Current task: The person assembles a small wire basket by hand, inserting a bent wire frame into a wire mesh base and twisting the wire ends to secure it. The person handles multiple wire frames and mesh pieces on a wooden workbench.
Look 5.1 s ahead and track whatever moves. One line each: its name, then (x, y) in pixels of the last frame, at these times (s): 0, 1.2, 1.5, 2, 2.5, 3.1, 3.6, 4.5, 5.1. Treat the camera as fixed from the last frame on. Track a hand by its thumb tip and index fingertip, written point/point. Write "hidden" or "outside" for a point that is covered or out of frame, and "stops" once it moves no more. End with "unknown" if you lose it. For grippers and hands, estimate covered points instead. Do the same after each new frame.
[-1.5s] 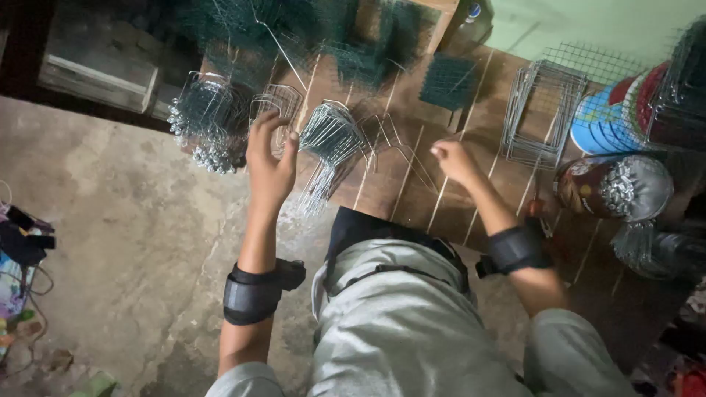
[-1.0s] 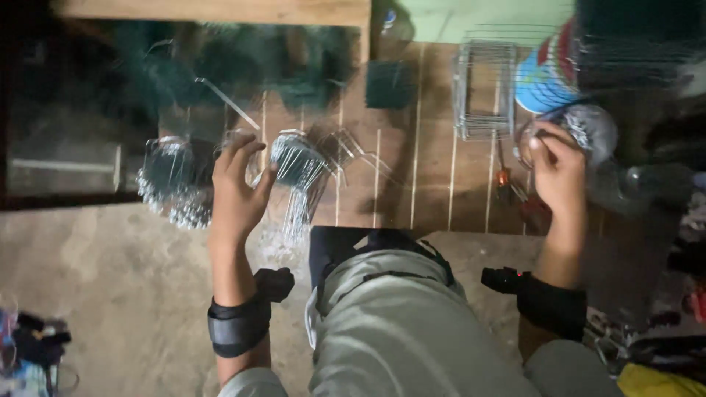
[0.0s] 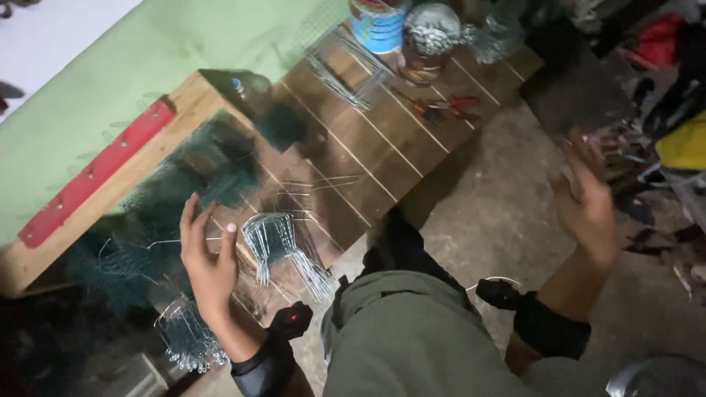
bent silver wire frame: hidden hidden hidden hidden hidden (592, 0) outside outside (626, 12)
left hand: (232, 223)/(215, 205) (586, 18)/outside (590, 4)/outside outside (575, 2)/outside (574, 1)/outside outside outside (630, 67)/(626, 64)
right hand: (557, 175)/(563, 145) outside outside outside outside (607, 1)/(597, 1) outside outside outside

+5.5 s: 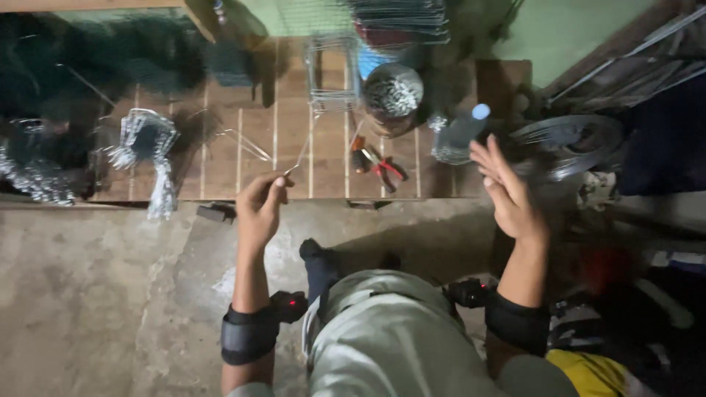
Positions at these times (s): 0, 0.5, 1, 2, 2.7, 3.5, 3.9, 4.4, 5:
bent silver wire frame: (307, 138) (225, 100) (124, 76) outside outside outside outside outside outside
small green wire mesh piece: hidden hidden hidden (213, 52) (198, 30) (187, 8) outside outside outside
left hand: (281, 180)/(286, 177) (199, 160)/(205, 161) (100, 123)/(108, 122) outside outside outside outside outside outside/(12, 19)
right hand: (487, 179)/(491, 138) (359, 138)/(357, 111) (264, 79)/(263, 58) (232, 59)/(229, 50) (214, 11)/(218, 4) (211, 7)/outside outside outside outside

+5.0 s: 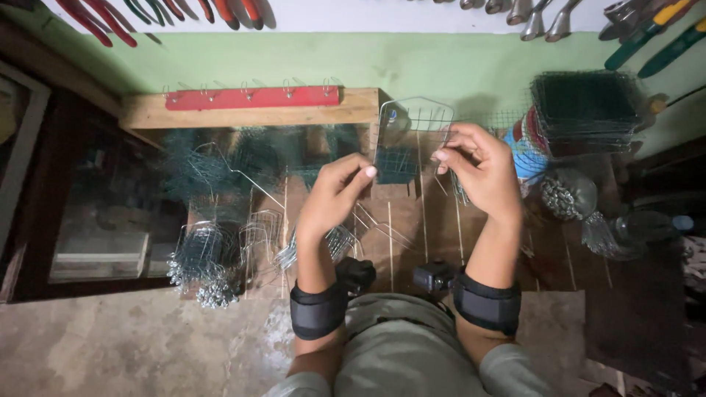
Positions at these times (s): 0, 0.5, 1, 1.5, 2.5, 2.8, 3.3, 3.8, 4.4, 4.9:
bent silver wire frame: (414, 132) (409, 140) (411, 139) (410, 137) (485, 146) (513, 141) (532, 141) (523, 138) (527, 130) (521, 123)
small green wire mesh piece: (416, 132) (411, 138) (412, 141) (411, 140) (484, 148) (511, 143) (534, 141) (525, 138) (528, 131) (521, 125)
left hand: (373, 170)/(370, 180) (376, 184)/(380, 189) (377, 180)/(380, 187) (378, 182)/(379, 177) (449, 188)/(448, 176) (474, 183)/(473, 171) (492, 179)/(495, 169) (477, 174)/(477, 162) (482, 163)/(476, 154) (478, 161)/(473, 150)
right hand: (441, 153)/(446, 133) (436, 156)/(441, 130) (432, 160)/(448, 126) (429, 161)/(445, 117) (498, 163)/(512, 134) (531, 158)/(542, 134) (552, 160)/(562, 140) (541, 160)/(551, 141) (537, 151)/(555, 133) (535, 141)/(544, 125)

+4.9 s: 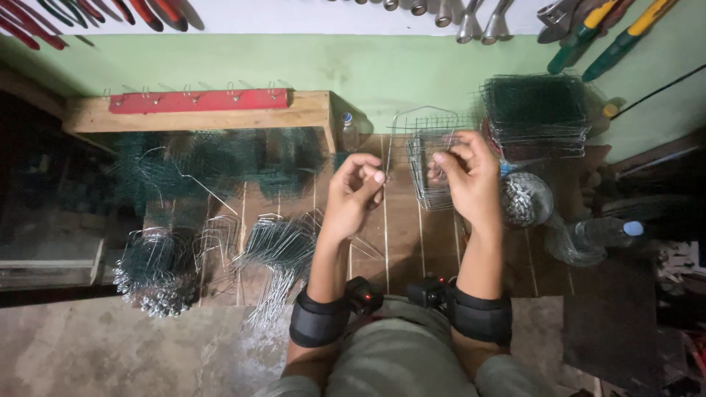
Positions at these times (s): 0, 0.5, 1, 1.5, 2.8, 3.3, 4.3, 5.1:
bent silver wire frame: (422, 138) (409, 150) (418, 131) (423, 120) (427, 129) (426, 131) (394, 137) (398, 145)
small green wire mesh piece: (422, 140) (415, 145) (420, 133) (421, 121) (425, 129) (424, 133) (394, 136) (399, 141)
left hand: (381, 176)/(378, 166) (387, 202)/(402, 178) (379, 155)/(383, 136) (383, 156)/(378, 130) (393, 174)/(387, 165) (388, 173)/(392, 175) (377, 168)/(371, 152) (379, 175)/(368, 142)
right hand: (438, 155)/(448, 139) (422, 156)/(426, 147) (436, 136)/(444, 130) (441, 132)/(449, 120) (444, 147)/(453, 134) (444, 149)/(451, 137) (425, 178)/(419, 172) (417, 197)/(414, 189)

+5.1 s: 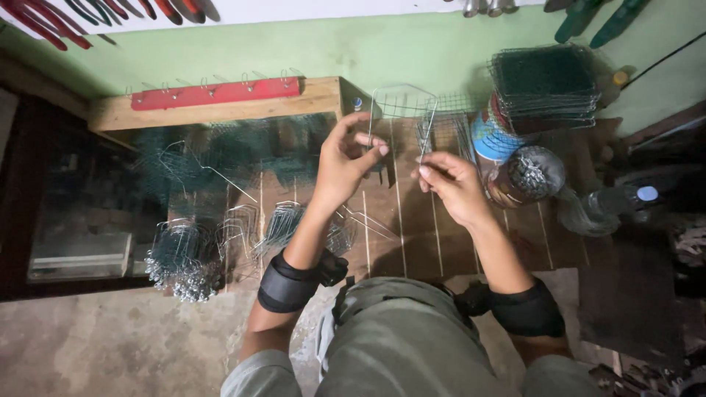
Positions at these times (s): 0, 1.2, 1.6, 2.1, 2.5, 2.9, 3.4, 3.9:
bent silver wire frame: (400, 118) (386, 115) (380, 112) (381, 112) (386, 109) stops
small green wire mesh piece: (402, 114) (387, 116) (381, 113) (382, 113) (386, 109) stops
left hand: (384, 150)/(371, 117) (366, 142)/(350, 108) (360, 140)/(343, 107) (359, 141)/(353, 124) stops

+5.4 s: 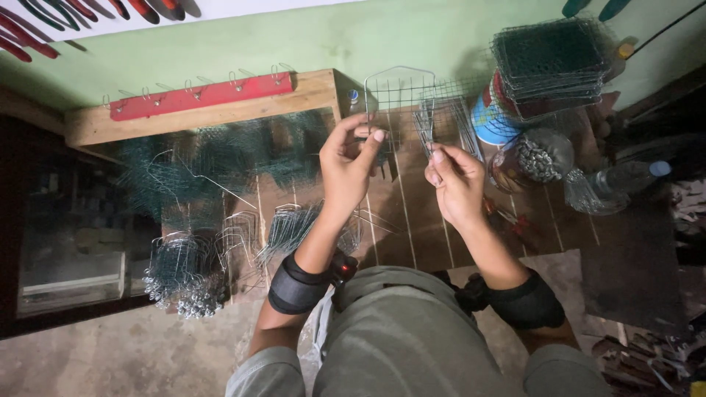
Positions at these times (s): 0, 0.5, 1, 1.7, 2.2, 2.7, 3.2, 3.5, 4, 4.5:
bent silver wire frame: (399, 101) (402, 103) (432, 127) (406, 104) (406, 105) (403, 105) (402, 101) (402, 101) (411, 105) (436, 125)
small green wire mesh piece: (399, 101) (403, 103) (431, 119) (407, 101) (407, 99) (405, 102) (403, 100) (402, 99) (412, 100) (437, 118)
left hand: (379, 135)/(371, 119) (381, 137)/(373, 120) (397, 148)/(401, 132) (381, 133)/(375, 116) (386, 130)/(377, 116) (379, 131)/(376, 115) (383, 131)/(375, 117) (380, 130)/(376, 114) (385, 133)/(383, 117) (401, 144)/(407, 129)
right hand: (439, 156)/(432, 148) (440, 155)/(435, 151) (447, 188)/(443, 190) (431, 162)/(433, 148) (426, 161)/(422, 153) (426, 165)/(417, 159) (426, 151)/(427, 148) (435, 151)/(428, 150) (444, 147)/(433, 146) (453, 176)/(450, 177)

